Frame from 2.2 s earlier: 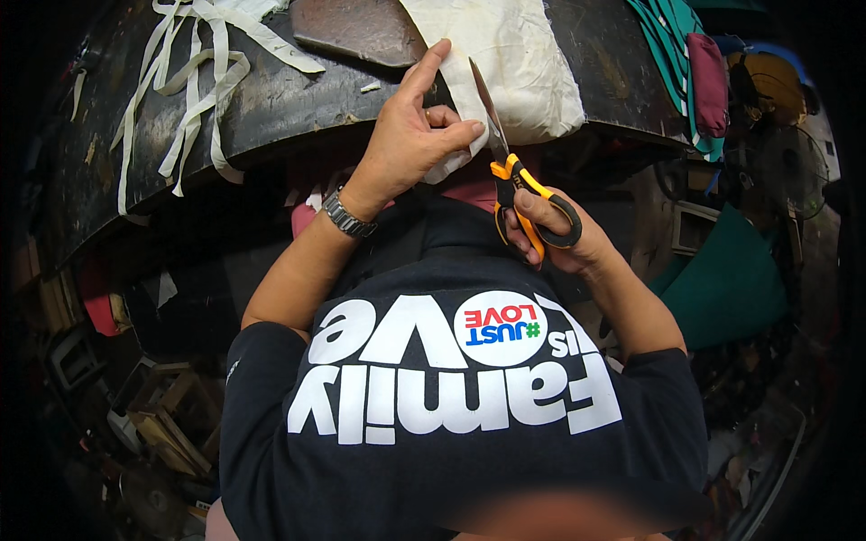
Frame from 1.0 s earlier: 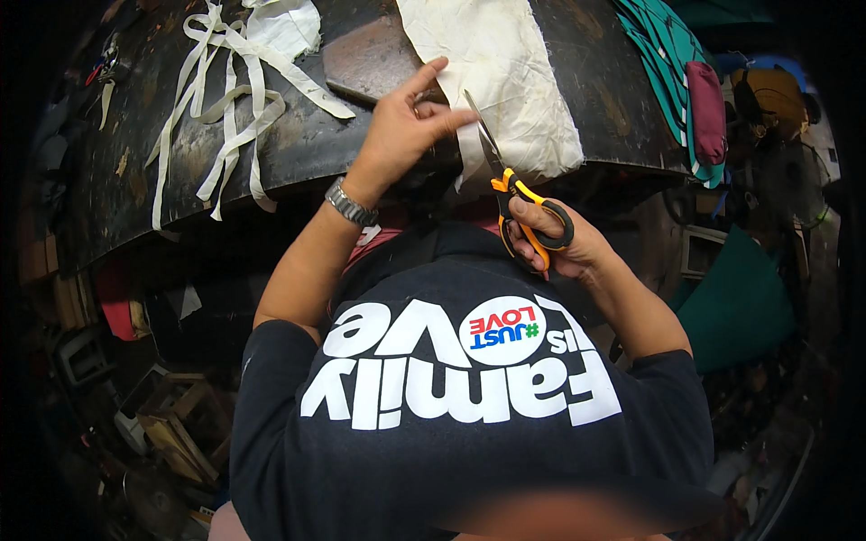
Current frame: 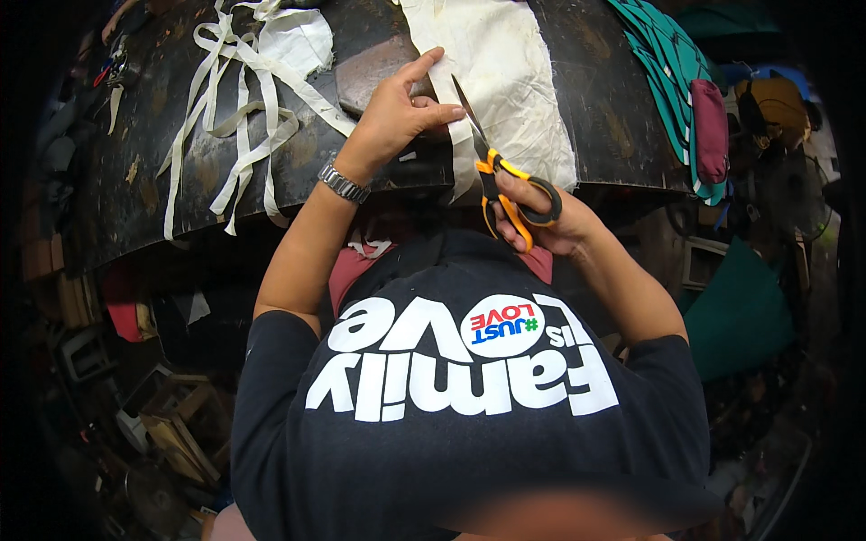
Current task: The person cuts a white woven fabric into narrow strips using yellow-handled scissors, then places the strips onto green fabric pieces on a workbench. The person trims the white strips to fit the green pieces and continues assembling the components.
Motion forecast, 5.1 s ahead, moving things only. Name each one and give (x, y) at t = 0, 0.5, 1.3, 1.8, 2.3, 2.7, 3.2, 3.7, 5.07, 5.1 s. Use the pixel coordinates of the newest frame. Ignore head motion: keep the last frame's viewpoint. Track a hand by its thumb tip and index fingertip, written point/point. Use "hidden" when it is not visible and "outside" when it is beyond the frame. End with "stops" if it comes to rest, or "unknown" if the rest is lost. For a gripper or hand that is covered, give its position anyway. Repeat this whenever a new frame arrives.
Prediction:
yellow-handled scissors: (489, 161) (478, 152) (465, 120) (450, 93) (452, 81) (447, 68) (446, 53) (457, 61) (454, 50) (454, 48)
large white fabric sheet: (498, 81) (498, 82) (489, 67) (485, 67) (490, 67) (487, 65) (489, 63) (493, 63) (484, 56) (484, 54)
narrow white fabric strip: hidden hidden hidden (434, 136) (436, 119) (432, 112) (430, 112) (433, 114) (442, 108) (442, 106)
left hand: (463, 113)/(444, 58) (453, 101)/(439, 54) (436, 69)/(427, 37) (431, 67)/(416, 27) (427, 40)/(420, 3) (428, 46)/(417, 7) (429, 32)/outside (426, 23)/(413, 2) (427, 35)/(404, 7) (427, 35)/(405, 7)
right hand: (495, 172)/(492, 205) (480, 166)/(482, 199) (469, 128)/(472, 164) (457, 85)/(457, 130) (458, 74)/(464, 122) (448, 57)/(457, 101) (451, 40)/(460, 91) (458, 58)/(458, 87) (447, 46)/(474, 83) (447, 49)/(473, 83)

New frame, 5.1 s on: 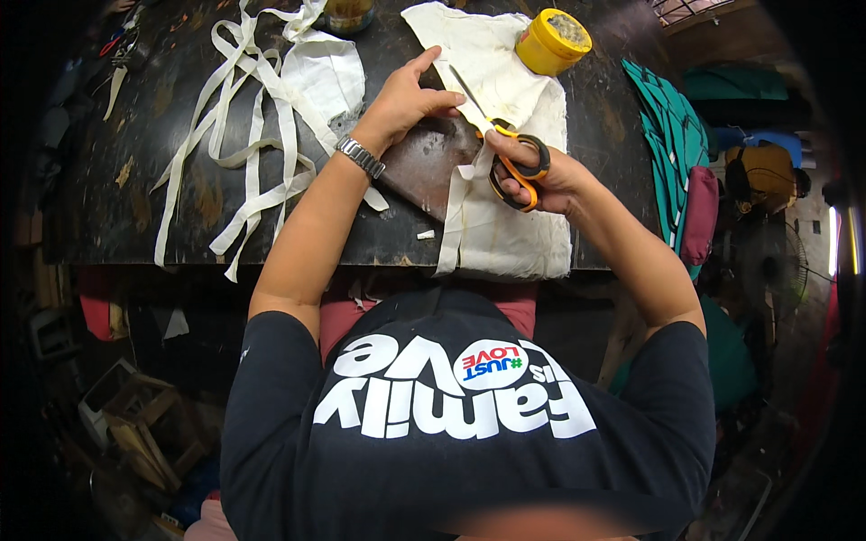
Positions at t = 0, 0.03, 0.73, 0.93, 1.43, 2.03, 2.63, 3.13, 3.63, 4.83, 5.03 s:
yellow-handled scissors: (492, 130) (493, 127) (481, 109) (484, 112) (472, 91) (472, 83) (463, 75) (449, 66) (437, 51) (487, 289) (490, 294)
large white fabric sheet: (511, 130) (512, 128) (504, 130) (505, 130) (500, 137) (504, 139) (494, 143) (482, 146) (477, 144) (484, 186) (484, 186)
narrow white fabric strip: (460, 176) (460, 174) (451, 150) (452, 150) (446, 135) (443, 129) (435, 123) (425, 121) (421, 118) (375, 191) (372, 193)
left hand: (462, 99)/(441, 55) (462, 98)/(442, 56) (454, 82)/(434, 40) (454, 78)/(433, 41) (446, 63)/(425, 27) (440, 47)/(421, 21) (437, 59)/(406, 15) (435, 60)/(404, 16) (421, 60)/(405, 14) (420, 258)/(432, 228) (425, 267)/(441, 235)
right hand: (487, 126)/(503, 168) (486, 128)/(503, 167) (478, 98)/(485, 149) (474, 107)/(484, 142) (471, 82)/(490, 127) (467, 83)/(486, 117) (456, 75)/(477, 108) (444, 68)/(461, 95) (431, 48)/(455, 81) (492, 327)/(484, 308) (489, 329)/(486, 312)

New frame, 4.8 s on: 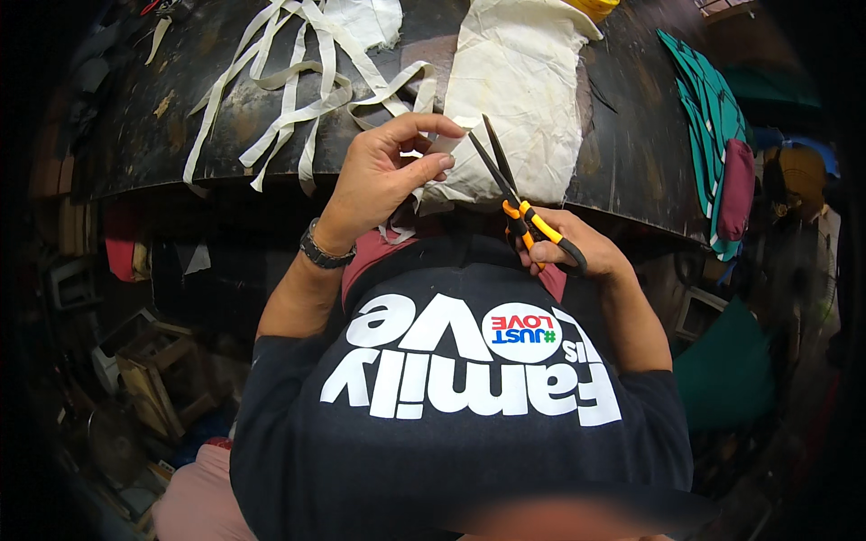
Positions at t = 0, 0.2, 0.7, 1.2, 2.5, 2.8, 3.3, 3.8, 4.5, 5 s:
yellow-handled scissors: (517, 206) (516, 211) (517, 219) (511, 220) (630, 130) stops
large white fabric sheet: (514, 95) (514, 95) (514, 95) (514, 95) (514, 95) (514, 95) (512, 89) (429, 36) (425, 44) (430, 28)
narrow white fabric strip: (406, 92) (403, 97) (404, 102) (403, 107) (333, 342) (258, 273) (261, 292) (302, 254) (242, 282) (170, 246)
left hand: (447, 162)/(461, 132) (453, 176)/(470, 143) (426, 190)/(448, 152) (437, 204)/(461, 169) (195, 273)/(186, 234) (69, 396)/(72, 390) (104, 349)/(98, 338) (152, 341)/(137, 323) (132, 512)/(137, 523) outside
right hand: (520, 252)/(513, 239) (518, 255)/(515, 245) (521, 265)/(523, 254) (513, 266)/(522, 256) (639, 160)/(661, 134) (538, 204)/(542, 143) (484, 77)/(453, 43) outside (458, 196)/(444, 157) (412, 136)/(410, 99)

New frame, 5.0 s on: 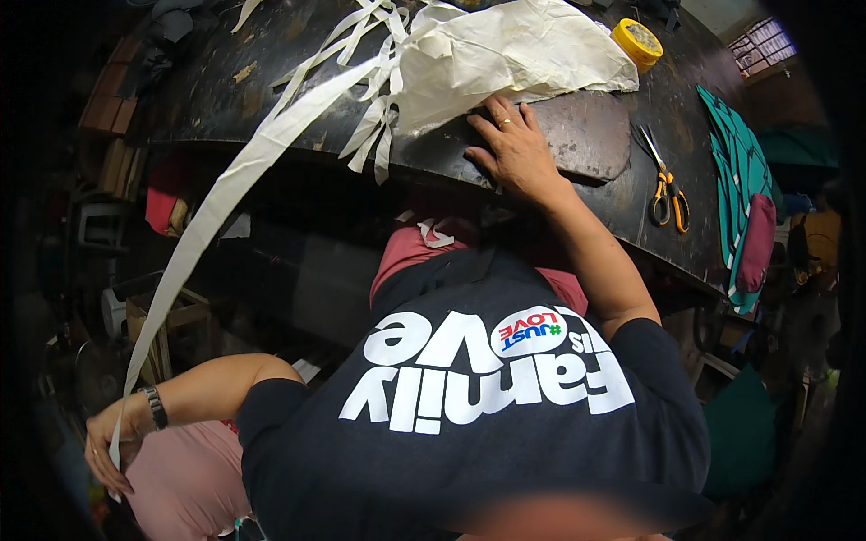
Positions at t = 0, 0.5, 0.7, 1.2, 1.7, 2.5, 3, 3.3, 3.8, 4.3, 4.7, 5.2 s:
narrow white fabric strip: (223, 196) (204, 221) (228, 219) (258, 306) (482, 235) (488, 212) (507, 213) (506, 209) (529, 234) (541, 245) (568, 225) (633, 277)
maroon pouch: (756, 243) (756, 243) (756, 243) (756, 243) (756, 243) (756, 243) (758, 246) (749, 238) (711, 181) (711, 191) stops
left hand: (115, 487)/(112, 486) (93, 447)/(94, 446) (96, 458)/(98, 457) (289, 302)/(306, 293) (527, 215)/(530, 211) (520, 192)/(522, 191) (544, 196)/(544, 195) (545, 188)/(544, 192) (595, 212)/(598, 218) (604, 207)/(618, 216) (583, 217)/(582, 239) (527, 245)/(524, 253)
right hand: (470, 149)/(474, 116) (489, 97)/(506, 99) (489, 82)/(502, 69) (523, 88)/(551, 62) (538, 81)/(565, 72) (653, 188)/(660, 172) (733, 200)/(754, 201) (759, 238)/(764, 246) (708, 185)/(723, 174) (625, 221)/(597, 191) (642, 206)/(627, 200) (744, 299)/(743, 294)

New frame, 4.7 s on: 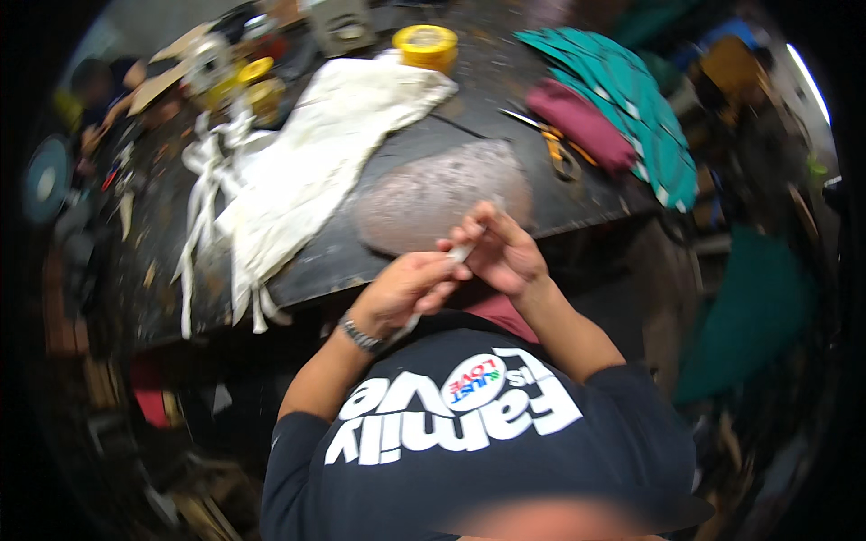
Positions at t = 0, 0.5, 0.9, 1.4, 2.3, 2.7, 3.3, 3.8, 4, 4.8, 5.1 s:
narrow white fabric strip: (440, 277) (549, 264) (546, 268) (594, 247) (519, 237) (484, 266) (448, 240) (424, 229) (420, 227) (463, 228) (463, 231)
green fabric piece with black edging: hidden hidden hidden (685, 164) (439, 211) (431, 201) (433, 200) (428, 199) (430, 200) (438, 207) (438, 207)
left hand: (452, 258)/(465, 276) (428, 306)/(433, 312) (406, 314)/(406, 296) (418, 319)/(428, 293) (399, 238)/(376, 190) (439, 248)/(434, 225) (406, 263)/(406, 239) (407, 274)/(403, 237) (413, 274)/(403, 224) (404, 280)/(410, 222) (407, 279)/(426, 226)
right hand: (497, 211)/(480, 217) (681, 194)/(677, 191) (669, 194)/(667, 194) (695, 150)/(693, 149) (513, 183)/(504, 177) (448, 233)/(448, 234) (418, 217)/(427, 228) (416, 214)/(425, 228) (415, 214)/(426, 226) (467, 222)/(486, 229) (472, 233)/(490, 238)

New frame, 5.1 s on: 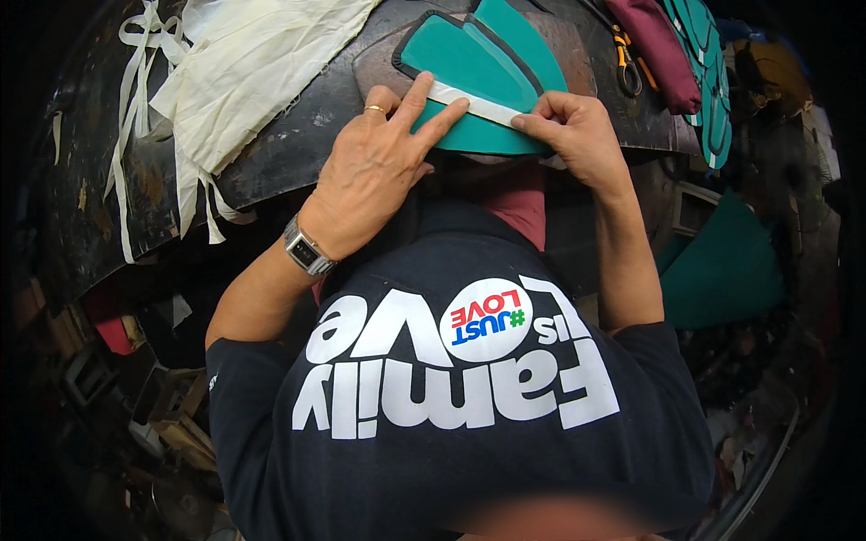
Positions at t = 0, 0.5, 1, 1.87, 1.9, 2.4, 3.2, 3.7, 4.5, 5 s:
narrow white fabric strip: (507, 116) (505, 117) (512, 120) (514, 117) (513, 117) (508, 114) (504, 110) (510, 125) (468, 108) (457, 117)
maroon pouch: (659, 49) (659, 49) (659, 49) (659, 49) (659, 49) (659, 49) (659, 49) (659, 49) (640, 40) (657, 33)
green fabric piece with black edging: (479, 78) (479, 78) (479, 78) (476, 80) (476, 80) (471, 75) (469, 66) (485, 69) (478, 69) (497, 93)
left hand: (418, 163)/(464, 101) (464, 174)/(481, 106) (478, 195)/(514, 126) (479, 182)/(516, 121) (481, 181)/(517, 119) (452, 189)/(509, 115) (495, 175)/(512, 113) (455, 181)/(511, 132) (436, 91)/(415, 36) (428, 62)/(439, 36)
right hand: (515, 120)/(534, 131) (511, 122)/(528, 123) (545, 127)/(552, 124) (539, 113)/(551, 109) (539, 113)/(551, 110) (530, 113)/(540, 120) (524, 114)/(533, 117) (532, 120)/(549, 125) (654, 53)/(664, 59) (674, 49)/(690, 41)

